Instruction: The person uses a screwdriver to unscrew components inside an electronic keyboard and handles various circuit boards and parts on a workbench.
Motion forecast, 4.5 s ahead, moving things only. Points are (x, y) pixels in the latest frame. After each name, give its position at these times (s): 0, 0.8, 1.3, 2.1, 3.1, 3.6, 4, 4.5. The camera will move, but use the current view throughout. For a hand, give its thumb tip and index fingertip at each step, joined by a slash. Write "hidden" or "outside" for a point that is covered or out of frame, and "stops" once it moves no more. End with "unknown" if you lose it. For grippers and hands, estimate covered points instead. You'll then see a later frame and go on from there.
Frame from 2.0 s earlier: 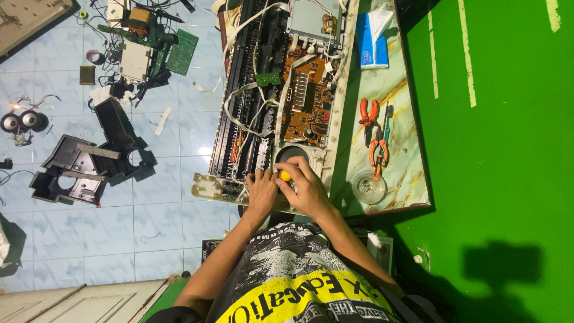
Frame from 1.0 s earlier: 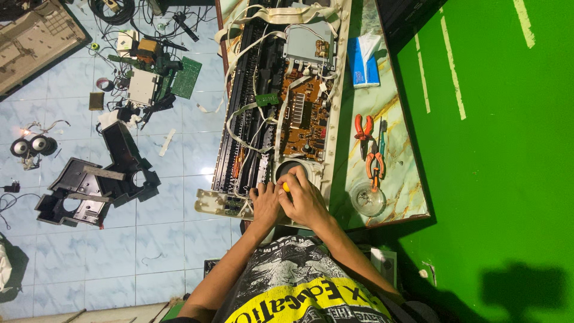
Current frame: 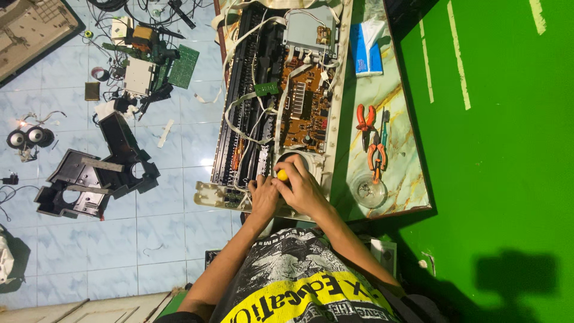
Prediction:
red screwdriver with yellow cap: (282, 176) (281, 175) (283, 177) (294, 178) (294, 178) (295, 163) (275, 172) (273, 177)
left hand: (281, 194)/(278, 184) (285, 185)/(278, 175) (282, 176)/(281, 176) (287, 175)/(281, 173) (289, 177)/(282, 178) (285, 172)/(280, 173) (280, 170)/(278, 170) (285, 171)/(283, 170)
right hand: (274, 181)/(278, 167) (279, 183)/(277, 166) (281, 182)/(280, 167) (287, 178)/(290, 165) (287, 177)/(291, 163) (303, 174)/(311, 167) (298, 189)/(297, 169) (293, 178)/(292, 165)

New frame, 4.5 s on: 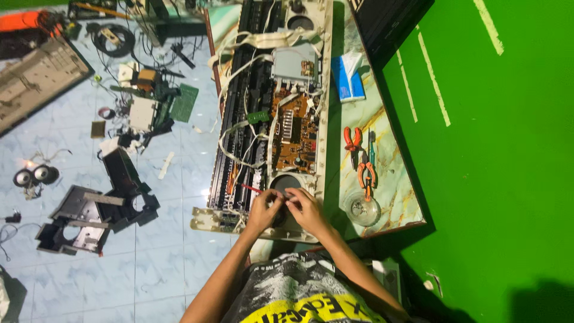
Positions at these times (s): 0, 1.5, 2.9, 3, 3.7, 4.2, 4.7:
red screwdriver with yellow cap: (262, 192) (262, 192) (262, 192) (262, 192) (262, 192) (262, 192) (277, 203)
left hand: (282, 198)/(280, 198) (331, 218)/(335, 202) (271, 228)/(270, 219) (274, 234)/(273, 221) (281, 234)/(277, 218) (276, 227)/(268, 211) (275, 229)/(268, 214)
right hand: (289, 204)/(288, 192) (349, 225)/(349, 222) (284, 227)/(284, 221) (287, 227)/(288, 220) (292, 225)/(292, 218) (293, 226)/(291, 221) (292, 224)/(284, 211)

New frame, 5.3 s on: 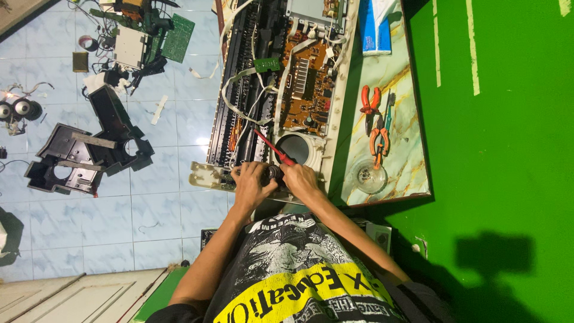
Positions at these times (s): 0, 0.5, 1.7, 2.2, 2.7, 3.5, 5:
red screwdriver with yellow cap: (278, 152) (278, 152) (292, 139) stops
right hand: (286, 174)/(284, 170) (291, 171)/(292, 165) (299, 164)/(300, 161) (290, 174)/(290, 168) (289, 169)/(288, 164) (289, 167)/(286, 163) (298, 159)/(293, 155)

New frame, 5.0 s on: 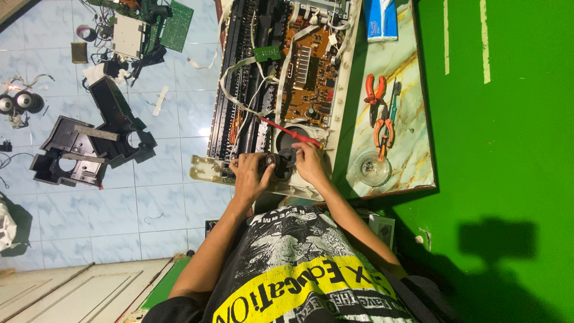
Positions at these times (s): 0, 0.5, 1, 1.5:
small round black speaker: (270, 161) (271, 167) (255, 166) (260, 150)
left hand: (273, 166)/(266, 156) (271, 177)/(264, 162) (263, 169)/(251, 157) (268, 152)/(258, 142)

